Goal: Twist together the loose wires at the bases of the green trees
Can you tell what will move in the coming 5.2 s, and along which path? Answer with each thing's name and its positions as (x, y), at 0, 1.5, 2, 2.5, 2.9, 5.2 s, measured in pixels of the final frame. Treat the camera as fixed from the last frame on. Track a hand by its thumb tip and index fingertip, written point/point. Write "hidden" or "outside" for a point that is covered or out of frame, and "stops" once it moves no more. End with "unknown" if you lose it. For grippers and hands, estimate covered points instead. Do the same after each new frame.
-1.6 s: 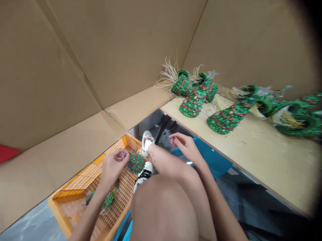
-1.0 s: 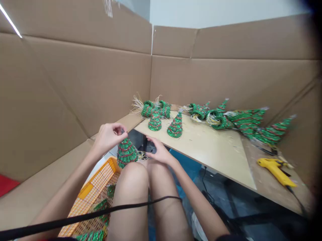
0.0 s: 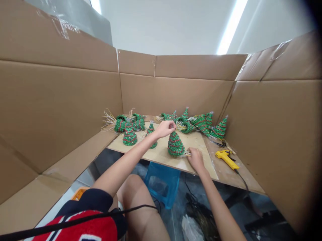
green miniature Christmas tree with red garland: (176, 144) (173, 143) (169, 137) stops
bunch of white and yellow wires: (186, 155) (183, 156) (177, 151) stops
left hand: (174, 128)/(176, 129) (171, 154)/(171, 153) (156, 150)/(159, 150) (154, 193)/(156, 203) (109, 149)/(116, 153) unknown
right hand: (190, 155)/(187, 152) (186, 158)/(184, 154) (179, 153)/(178, 148) stops

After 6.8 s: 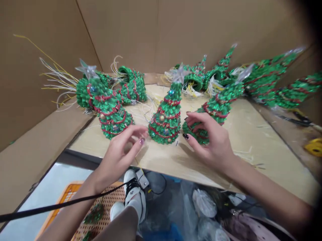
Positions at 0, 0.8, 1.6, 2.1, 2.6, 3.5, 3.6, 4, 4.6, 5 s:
green miniature Christmas tree with baubles: (168, 115) (172, 116) (184, 111) (195, 119) (197, 120) (161, 96) stops
bunch of white and yellow wires: (247, 158) (247, 158) (247, 158) (247, 158) (247, 158) (247, 158) (247, 158) (216, 158) (211, 166) (210, 163)
left hand: (143, 141)/(148, 133) (156, 139)/(160, 119) (162, 141)/(160, 131) (171, 162)/(172, 158) (139, 151)/(147, 138) (119, 125)/(80, 98) (127, 134)/(109, 111) (183, 166)/(190, 163) (197, 177)/(203, 164) (191, 179)/(194, 172)
right hand: (189, 135)/(187, 116) (179, 144)/(171, 138) (179, 143)/(169, 137) (200, 132)/(228, 104) (191, 127)/(208, 102) (222, 105)/(228, 75) (244, 132)/(243, 116) (218, 157)/(213, 148) (221, 177)/(215, 165) (224, 179)/(210, 171)

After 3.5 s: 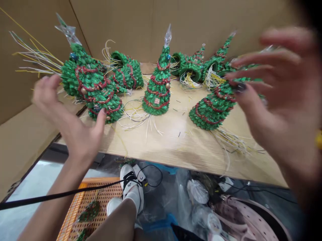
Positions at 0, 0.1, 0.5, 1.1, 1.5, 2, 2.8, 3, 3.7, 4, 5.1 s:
bunch of white and yellow wires: (232, 142) (232, 142) (216, 146) (211, 154) (209, 152) (210, 151) (208, 153) (208, 153) (205, 152) (207, 153) (212, 155)
left hand: (115, 113)/(66, 76) (126, 121)/(103, 92) (184, 155)/(191, 151) (198, 165)/(204, 152) (193, 167)/(195, 160) (194, 166)/(203, 156) (194, 166)/(201, 155) (191, 165)/(201, 155) (179, 169)/(193, 162) (186, 172)/(192, 168) (212, 158)/(207, 153)
right hand: (232, 84)/(242, 48) (249, 115)/(247, 99) (218, 145)/(212, 136) (222, 163)/(216, 152) (225, 165)/(212, 158) (226, 171)/(214, 165) (227, 171)/(221, 165) (225, 170)/(219, 162) (212, 171)/(212, 173) (210, 173)/(207, 175) (214, 172)/(213, 173)

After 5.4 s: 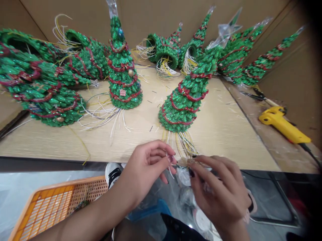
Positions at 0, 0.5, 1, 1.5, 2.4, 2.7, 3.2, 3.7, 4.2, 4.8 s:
bunch of white and yellow wires: (181, 150) (182, 151) (182, 151) (180, 149) (180, 150) (180, 150) (176, 146) (183, 151) (186, 150) (183, 147)
left hand: (179, 158)/(175, 155) (176, 159)/(176, 157) (173, 160)/(182, 156) (170, 161)/(184, 161) (175, 157)/(174, 161) (175, 156)/(173, 159) (168, 152)/(167, 153) (176, 157)/(173, 154) (189, 161)/(179, 156) (176, 156)/(171, 154)
right hand: (193, 172)/(189, 167) (197, 166)/(198, 169) (194, 171)/(191, 171) (191, 166)/(188, 166) (194, 165)/(197, 170) (197, 161)/(200, 164) (191, 144)/(190, 144) (198, 144)/(188, 140) (200, 149)/(193, 146) (213, 145)/(199, 140)

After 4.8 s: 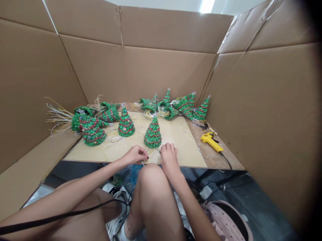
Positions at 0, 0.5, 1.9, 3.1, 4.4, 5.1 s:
bunch of white and yellow wires: (153, 155) (152, 153) (151, 154) (143, 155) (147, 157) (153, 158)
left hand: (149, 159)/(148, 159) (143, 158)/(144, 159) (144, 155)/(144, 154) (145, 153)/(144, 152) (151, 151)/(149, 156) (148, 152)/(146, 154)
right hand: (166, 152)/(162, 151) (162, 156)/(158, 155) (161, 157)/(157, 156) (143, 157)/(142, 158) (149, 153)/(150, 151) (170, 147)/(167, 143)

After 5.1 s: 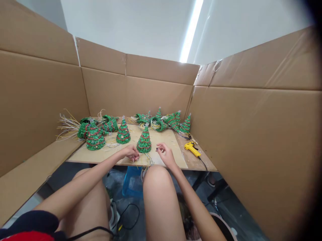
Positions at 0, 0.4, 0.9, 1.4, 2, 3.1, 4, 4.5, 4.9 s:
left hand: (141, 155)/(139, 156) (140, 156)/(139, 153) (144, 156)/(144, 157) (145, 157)/(146, 158) (147, 159)/(149, 157) (145, 159)/(147, 159) (141, 153)/(144, 152) unknown
right hand: (158, 149)/(156, 146) (156, 155)/(154, 153) (149, 159)/(147, 159) (148, 155)/(148, 157) (148, 155)/(147, 156) (152, 158)/(149, 151) (150, 158)/(148, 154) (147, 156)/(145, 156) (148, 160)/(145, 161)

